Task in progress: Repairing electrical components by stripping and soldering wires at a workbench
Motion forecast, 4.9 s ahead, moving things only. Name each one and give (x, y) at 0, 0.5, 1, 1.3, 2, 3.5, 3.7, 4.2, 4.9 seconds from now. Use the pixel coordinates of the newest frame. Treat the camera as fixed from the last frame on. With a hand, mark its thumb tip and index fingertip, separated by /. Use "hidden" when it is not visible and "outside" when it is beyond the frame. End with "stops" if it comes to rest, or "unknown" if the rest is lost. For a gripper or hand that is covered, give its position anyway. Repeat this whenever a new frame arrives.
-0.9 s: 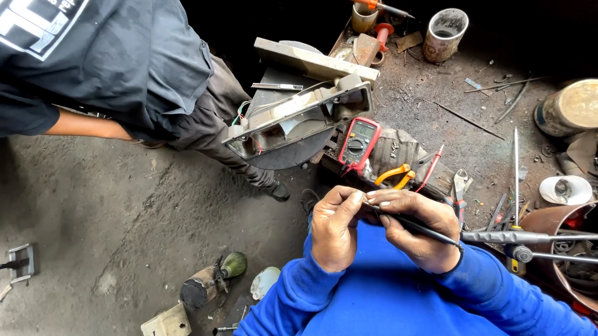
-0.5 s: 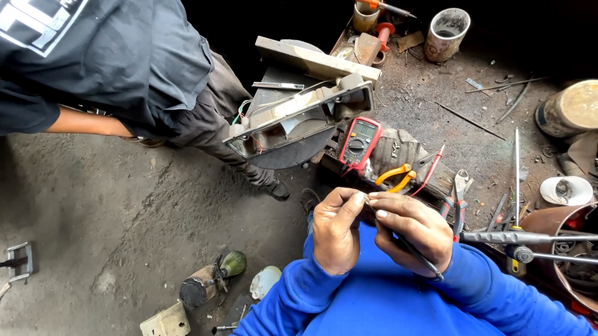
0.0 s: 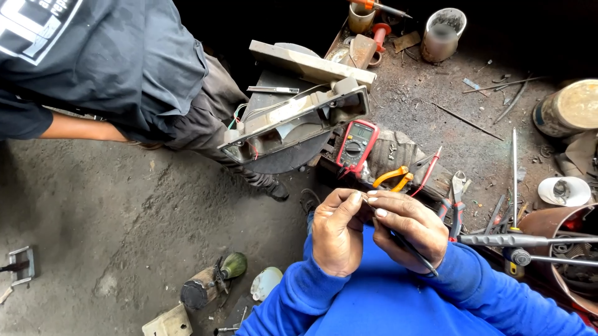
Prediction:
black multimeter test probe: (406, 244) (419, 223) (417, 223) (413, 233) (405, 240) (411, 228) (409, 229) (410, 222) (401, 237)
left hand: (357, 197)/(361, 199) (362, 191)/(369, 194) (362, 189)/(367, 192) (363, 189)/(368, 192) (364, 192)/(367, 195) (358, 193)/(361, 197) (359, 191)/(362, 195) stops
right hand: (374, 226)/(377, 216) (387, 210)/(387, 203) (383, 210)/(383, 203) (374, 207)/(375, 206) (374, 217)/(372, 212) (371, 216)/(374, 210) (372, 217)/(374, 209) (375, 209)/(377, 202) (367, 211)/(367, 206)

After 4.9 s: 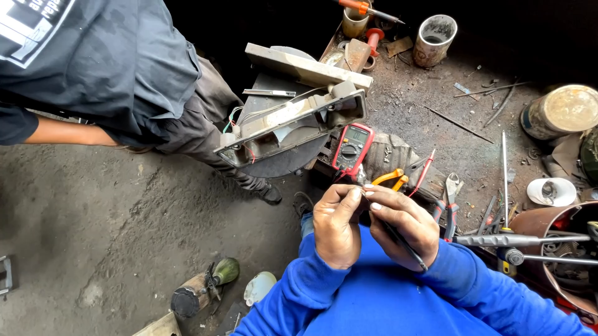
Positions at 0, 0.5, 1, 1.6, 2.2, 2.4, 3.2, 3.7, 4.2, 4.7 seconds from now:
black multimeter test probe: (400, 240) (411, 224) (410, 231) (407, 222) (406, 232) (404, 232) (403, 219) (402, 209) (402, 220) (443, 191)
left hand: (356, 190)/(360, 193) (357, 193)/(362, 196) (353, 196)/(358, 199) (352, 202)/(356, 207) (351, 197)/(357, 202) (351, 195)/(356, 199) (350, 198)/(354, 202) (351, 196)/(357, 202) (345, 198)/(353, 208) (344, 197)/(353, 209)
right hand: (367, 214)/(367, 209) (373, 213)/(375, 204) (370, 217)/(373, 211) (371, 218)/(370, 212) (364, 223)/(367, 213) (365, 220)/(367, 213) (368, 213)/(367, 206) (380, 211)/(377, 201) (373, 219)/(373, 211) (428, 176)/(426, 163)

